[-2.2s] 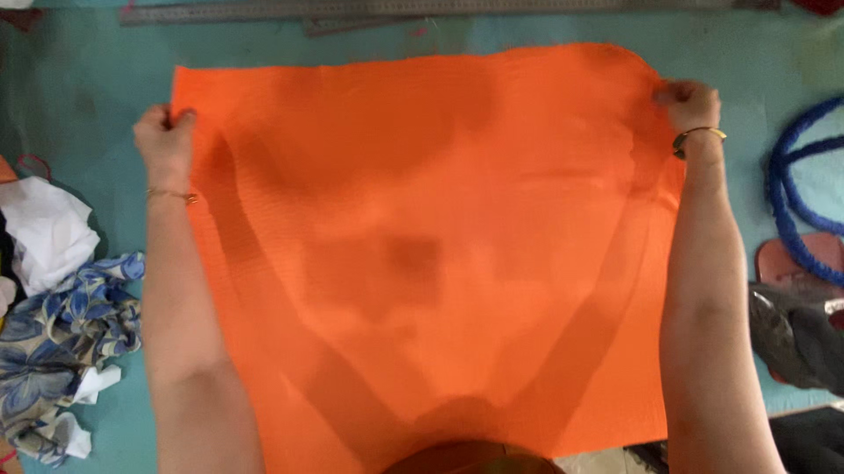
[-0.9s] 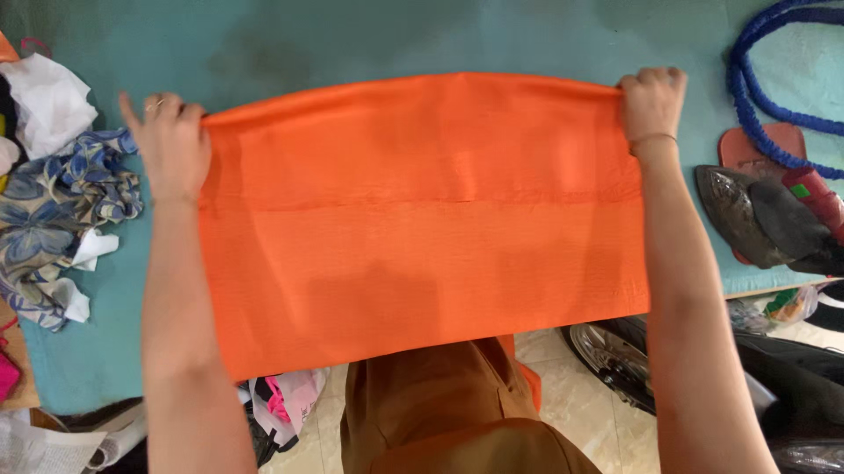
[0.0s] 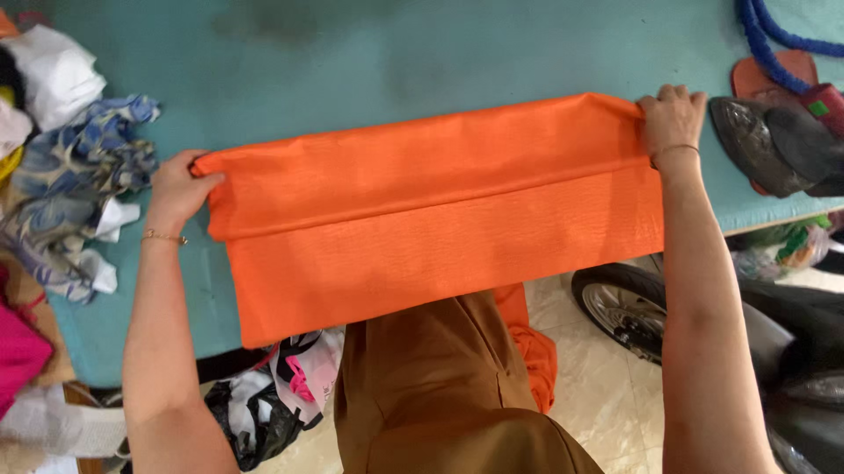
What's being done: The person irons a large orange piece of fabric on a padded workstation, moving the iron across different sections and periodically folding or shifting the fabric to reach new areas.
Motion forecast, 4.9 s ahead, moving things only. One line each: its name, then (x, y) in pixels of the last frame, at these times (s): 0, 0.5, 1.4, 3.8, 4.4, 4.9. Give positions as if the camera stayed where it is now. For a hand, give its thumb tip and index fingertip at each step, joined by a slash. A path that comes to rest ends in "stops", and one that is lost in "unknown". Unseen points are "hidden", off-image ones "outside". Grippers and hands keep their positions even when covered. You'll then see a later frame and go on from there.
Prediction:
large orange fabric: (438, 217) (424, 207) (433, 234) (361, 52) (337, 20) (333, 30)
left hand: (221, 178)/(200, 151) (197, 193)/(183, 174) (221, 236)/(216, 237) unknown
right hand: (649, 105)/(640, 99) (660, 148)/(657, 139) (639, 175)/(671, 147) outside outside outside

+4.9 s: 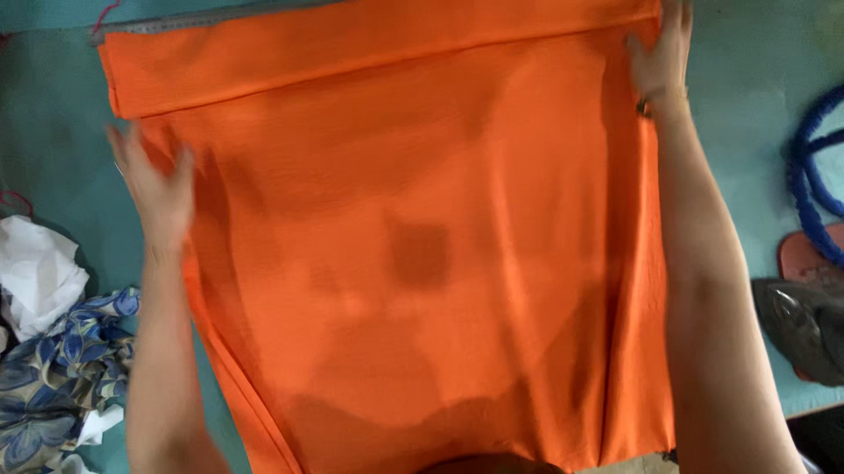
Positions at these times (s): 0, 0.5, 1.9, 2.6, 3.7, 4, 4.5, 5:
large orange fabric: (422, 230) (414, 280) (477, 379) (471, 344) (486, 322) (483, 295) stops
steam iron with red handle: (807, 329) (807, 329) (807, 329) (807, 329) (807, 329) (807, 329) (807, 329) outside
left hand: (188, 149)/(134, 119) outside outside outside outside outside/(369, 467) (426, 451)/(391, 424) (460, 438)/(425, 409)
right hand: (630, 34)/outside (691, 439)/(733, 436) outside/(819, 451) (765, 434)/(753, 417) (784, 444)/(800, 449) (678, 393)/(700, 373) (772, 328)/(799, 304) outside

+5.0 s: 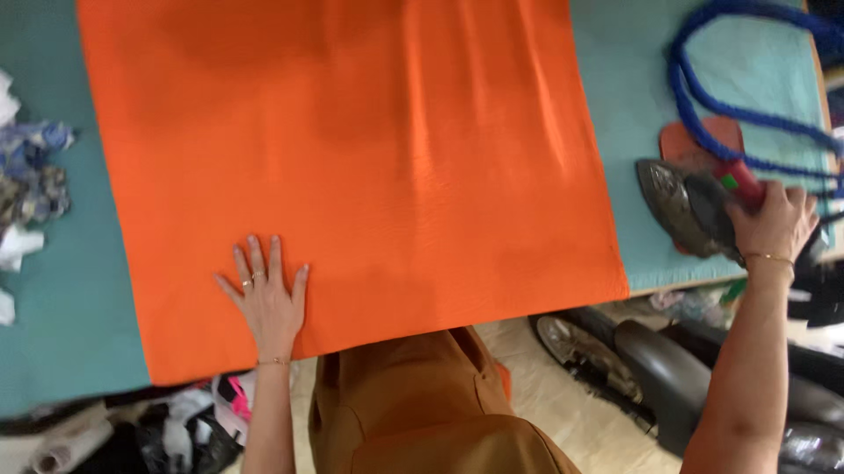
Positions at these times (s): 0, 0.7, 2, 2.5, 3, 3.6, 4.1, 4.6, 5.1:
steam iron with red handle: (705, 211) (531, 249) (150, 174) (152, 81) (129, 211) (98, 291) (79, 123) (77, 73) (59, 104)
blue floral cloth: (29, 184) (29, 184) (29, 184) (29, 184) (29, 184) (7, 282) outside outside outside
left hand: (305, 268)/(271, 239) (273, 285)/(239, 262) (151, 308)/(122, 300) (140, 304)/(114, 297) (134, 301)/(111, 292) (26, 219)/(4, 202) (29, 209)/(13, 195) (34, 203)/(18, 189) (36, 205)/(22, 190)
right hand: (732, 211)/(761, 200) (563, 237)/(566, 211) (129, 145)/(179, 129) (105, 32)/(162, 30) (123, 186)/(177, 174) (113, 266)/(160, 265) (62, 70)/(130, 82) (51, 3)/(122, 24) (41, 45)/(108, 61)

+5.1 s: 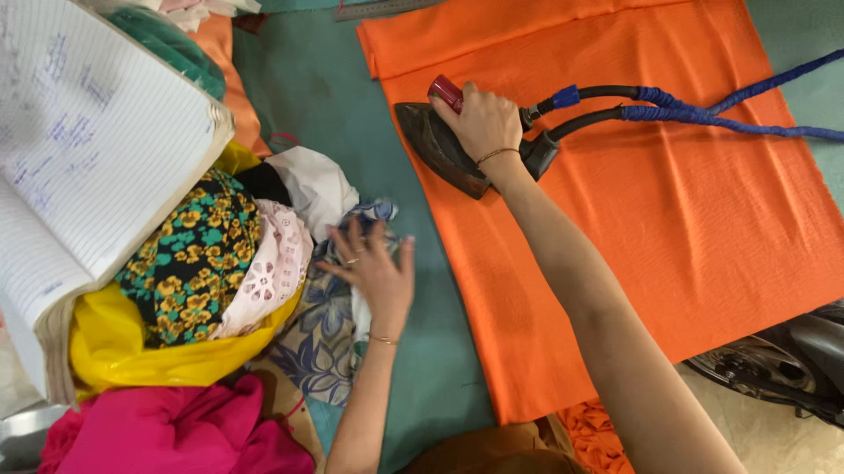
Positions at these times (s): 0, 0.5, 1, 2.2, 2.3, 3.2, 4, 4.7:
steam iron with red handle: (459, 145) (457, 115) (497, 232) (574, 183) (562, 160) (528, 118) (509, 97) (571, 302)
blue floral cloth: (330, 309) (331, 311) (347, 309) stops
left hand: (404, 238)/(381, 227) (439, 235)/(421, 209) (418, 230)/(406, 211) (453, 235)/(418, 208) (452, 233)/(419, 206) (449, 230)/(423, 202) (451, 233)/(423, 205) (449, 239)/(424, 212)
right hand: (432, 98)/(470, 105) (429, 67)/(468, 75) (474, 209)/(514, 200) (553, 165)/(588, 156) (539, 138)/(577, 127) (504, 84)/(539, 74) (476, 51)/(515, 38) (549, 294)/(583, 276)

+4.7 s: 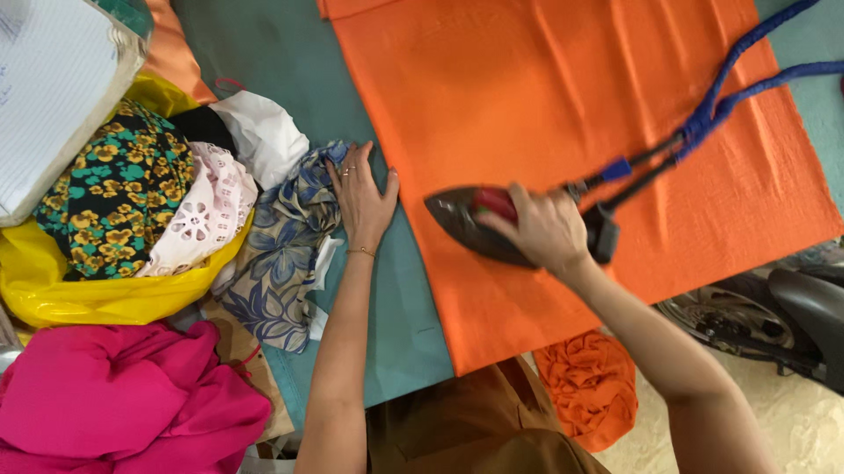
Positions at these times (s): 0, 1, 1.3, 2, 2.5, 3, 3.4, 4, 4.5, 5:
large orange fabric: (580, 145) (580, 145) (580, 145) (583, 105) (587, 107) (559, 83) stops
steam iron with red handle: (504, 225) (501, 122) (488, 91) (533, 261) (533, 295) (471, 158) (455, 138) (437, 128) (403, 23) (408, 15)
left hand: (393, 171)/(367, 143) (420, 213)/(407, 199) (480, 357)/(461, 348) (456, 348)/(461, 351) (457, 351)/(453, 346) (424, 245)/(418, 240) (399, 192)/(394, 189) (390, 178)/(380, 170) (400, 173)/(381, 162) (399, 173)/(381, 160)
right hand: (482, 217)/(517, 200) (472, 90)/(510, 78) (463, 50)/(490, 35) (512, 274)/(530, 239) (516, 303)/(540, 284) (440, 127)/(476, 119) (428, 101)/(465, 99) (416, 104)/(454, 106) outside outside

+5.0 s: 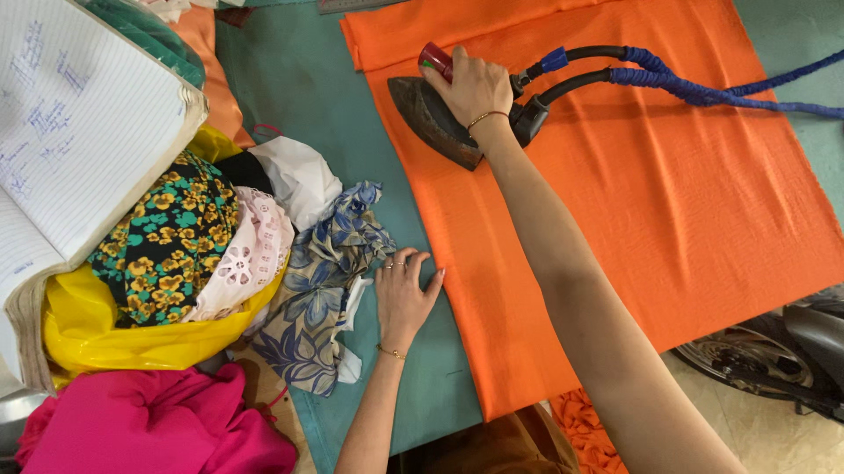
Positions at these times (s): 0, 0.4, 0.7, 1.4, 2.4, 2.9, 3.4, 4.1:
steam iron with red handle: (451, 116) (467, 207) (518, 293) (492, 169) (531, 236) (648, 350) (645, 298) (509, 71)
left hand: (442, 270)/(423, 256) (434, 281)/(419, 265) (436, 285)/(418, 267) (442, 284)/(419, 265) (453, 300)/(422, 276) (469, 314)/(429, 290) (451, 321)/(434, 294) (454, 310)/(439, 281)
right hand: (424, 68)/(460, 72) (444, 178)/(479, 165) (497, 287)/(529, 270) (466, 135)/(501, 128) (508, 228)/(538, 208) (638, 360)/(655, 327) (632, 308)/(663, 286) (473, 36)/(504, 24)

